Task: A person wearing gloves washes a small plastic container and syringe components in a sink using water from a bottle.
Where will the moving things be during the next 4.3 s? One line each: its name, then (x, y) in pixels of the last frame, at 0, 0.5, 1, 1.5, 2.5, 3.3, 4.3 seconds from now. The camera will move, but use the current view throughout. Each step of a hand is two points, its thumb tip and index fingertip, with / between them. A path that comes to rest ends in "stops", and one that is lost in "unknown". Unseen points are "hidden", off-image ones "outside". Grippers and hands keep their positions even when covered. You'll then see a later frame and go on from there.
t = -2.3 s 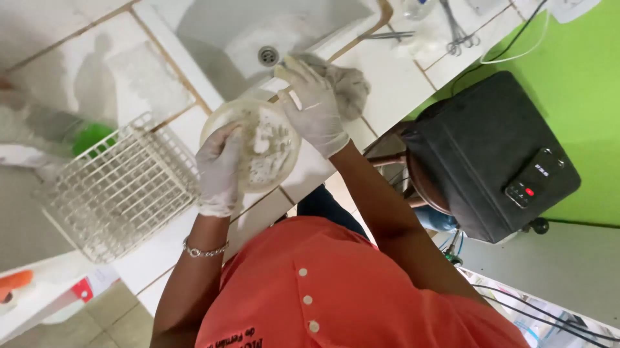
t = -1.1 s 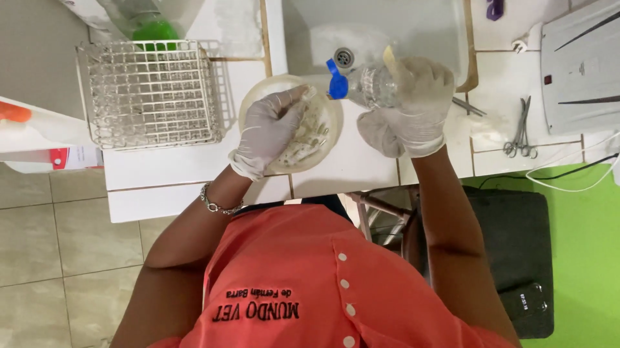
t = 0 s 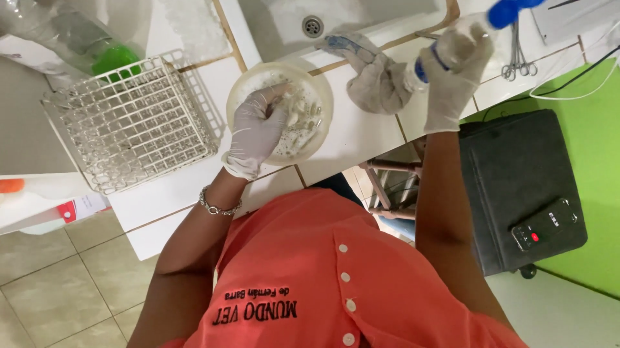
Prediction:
clear plastic bottle with blue cap and label: (455, 46) (479, 48) (473, 51) stops
small white soapy scrubbing pad: (290, 114) (290, 114) (290, 114) (289, 100) (290, 87) (276, 98) (292, 112)
small clear test tube: (288, 97) (283, 93) (277, 90) (281, 101) (285, 102) (278, 92) hidden
left hand: (294, 99)/(292, 85) (278, 108)/(285, 86) (276, 98)/(283, 82) (282, 108)/(286, 95) (284, 110)/(291, 102) (283, 87)/(287, 80) outside
right hand: (425, 54)/(474, 25) (452, 49)/(501, 35) (293, 108)/(302, 101) (281, 101)/(287, 97) (289, 87)/(286, 87) (268, 111)/(269, 97) (295, 112)/(288, 108)

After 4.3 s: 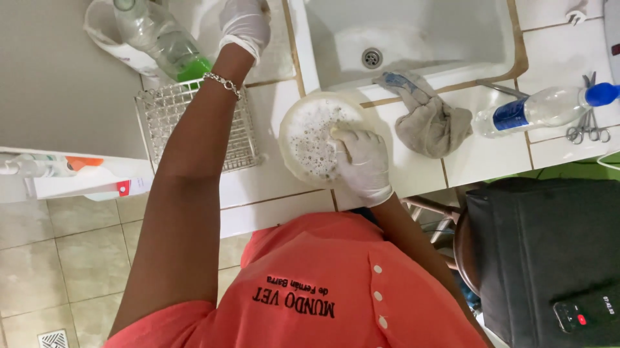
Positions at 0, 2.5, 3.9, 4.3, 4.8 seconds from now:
thin wire test tube brush: hidden hidden (359, 92) (358, 87) (350, 108)
small clear test tube: hidden (311, 123) (327, 131) stops
left hand: (258, 12)/(264, 22) (309, 125)/(314, 106) (319, 142)/(327, 138) (319, 143)/(330, 135) (320, 138)/(327, 129)
right hand: (339, 141)/(332, 137) (325, 150)/(322, 147) (357, 91)/(351, 86) (352, 102)/(342, 93) (384, 97)/(363, 100)

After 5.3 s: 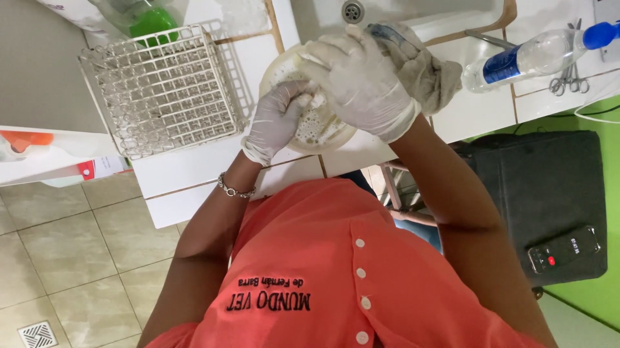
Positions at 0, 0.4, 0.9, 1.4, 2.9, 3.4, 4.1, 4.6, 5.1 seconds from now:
thin wire test tube brush: (336, 59) (332, 59) (342, 51) (346, 53) hidden hidden (352, 70) stops
small white soapy scrubbing pad: hidden hidden hidden hidden (319, 78) (317, 75) (334, 67) (332, 96) (336, 89)
small clear test tube: (314, 95) (309, 92) (308, 96) (311, 95) (288, 71) (308, 89) (325, 89) hidden hidden
left hand: (306, 96)/(313, 83) (307, 97)/(313, 86) (307, 96)/(313, 88) (305, 99)/(314, 88) (294, 87)/(301, 77) (312, 91)/(325, 81) (323, 101)/(332, 91) (322, 114)/(312, 103) (316, 101)/(323, 90)
right hand: (323, 90)/(304, 63) (338, 42)/(337, 29) (359, 21)/(361, 22) (368, 23)/(369, 25) (322, 68)/(314, 60) (322, 71)/(321, 80) (335, 60)/(320, 68) (328, 92)/(328, 102) (343, 74)/(348, 86)

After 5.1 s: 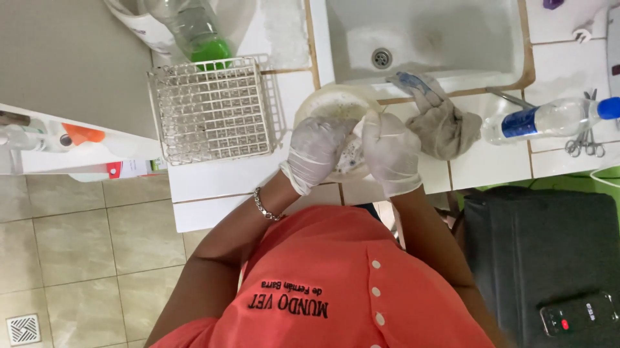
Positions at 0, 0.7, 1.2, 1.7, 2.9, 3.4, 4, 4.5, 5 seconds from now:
thin wire test tube brush: (380, 112) (380, 112) (380, 112) hidden (402, 120) (393, 125) (386, 132) (379, 128) (380, 128)
small white soapy scrubbing pad: (362, 126) (348, 129) (341, 137) (345, 134) hidden hidden hidden hidden hidden
small clear test tube: hidden hidden hidden hidden (352, 118) (341, 120) (354, 131) (360, 134) (361, 135)
left hand: (343, 135)/(350, 125) (297, 55)/(299, 52) (264, 18)/(270, 10) (302, 39)/(309, 36) (340, 129)/(351, 118) (339, 123)/(346, 112) (343, 120)/(339, 105) (359, 134)/(360, 124) (360, 136)/(362, 126)
right hand: (370, 114)/(374, 124) (349, 131)/(347, 130) (340, 135)/(336, 131) (374, 116)/(395, 96) (437, 116)/(429, 116) (423, 120)/(415, 127) (408, 130)/(399, 141) (398, 119)/(391, 123) (397, 120)/(390, 127)

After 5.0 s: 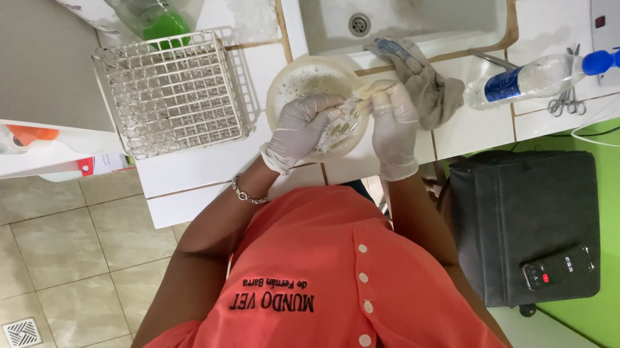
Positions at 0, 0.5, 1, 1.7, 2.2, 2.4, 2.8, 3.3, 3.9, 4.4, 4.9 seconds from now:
thin wire test tube brush: (356, 101) (354, 100) (351, 74) (353, 84) stops
small white soapy scrubbing pad: hidden hidden hidden (323, 115) (318, 103) (325, 87) (352, 72) (333, 91) (321, 125) hidden hidden
small clear test tube: (340, 109) (338, 108) (315, 90) (299, 79) (294, 72) (314, 99) (336, 97) (318, 85) (312, 83) hidden hidden
left hand: (340, 111)/(341, 99) (338, 112)/(341, 102) (314, 102)/(321, 86) (307, 99)/(308, 81) (297, 89)/(303, 79) (314, 99)/(324, 88) (333, 108)/(339, 103) (325, 84)/(328, 75) (299, 78)/(305, 76) (333, 123)/(330, 112) (333, 108)/(338, 96)
right hand: (376, 91)/(369, 98) (371, 90)/(365, 96) (382, 70)/(375, 64) (331, 109)/(326, 107) (316, 110)/(318, 105) (325, 95)/(329, 68) (347, 77)/(343, 73) (325, 95)/(332, 89) (322, 110)/(333, 90) (316, 107)/(324, 98) (354, 104)/(356, 111)

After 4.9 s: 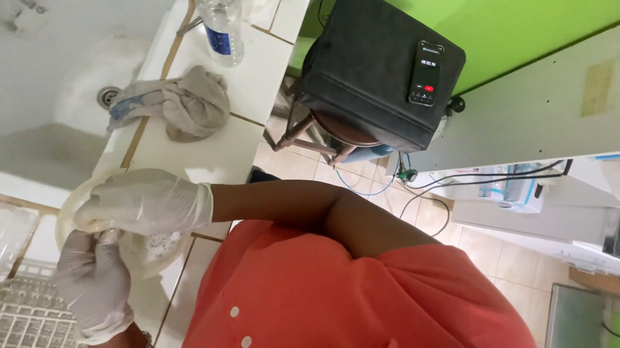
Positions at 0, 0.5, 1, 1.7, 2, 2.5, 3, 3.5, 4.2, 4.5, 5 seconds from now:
thin wire test tube brush: (102, 193) (102, 193) (102, 193) (102, 193) (88, 202) (104, 183) (90, 191) (104, 191) (84, 209) (70, 220) (67, 232)
small white soapy scrubbing pad: hidden hidden hidden (126, 244) (113, 242) hidden hidden hidden hidden hidden hidden
left hand: (113, 227)/(105, 214) (103, 222)/(96, 209) outside outside outside (119, 213)/(123, 209) (121, 211)/(126, 213) (113, 203)/(119, 202) (104, 221)/(94, 215) (105, 225)/(97, 213) (107, 225)/(99, 210)
right hand: (106, 219)/(108, 226) (87, 231)/(93, 233) (100, 249)/(70, 241) (128, 238)/(127, 236) (104, 216)/(97, 216) (117, 173)/(105, 175) (96, 177)/(81, 177) (108, 191)/(100, 188) (97, 178)/(93, 181) (84, 188)/(77, 194) (76, 208)/(70, 213)

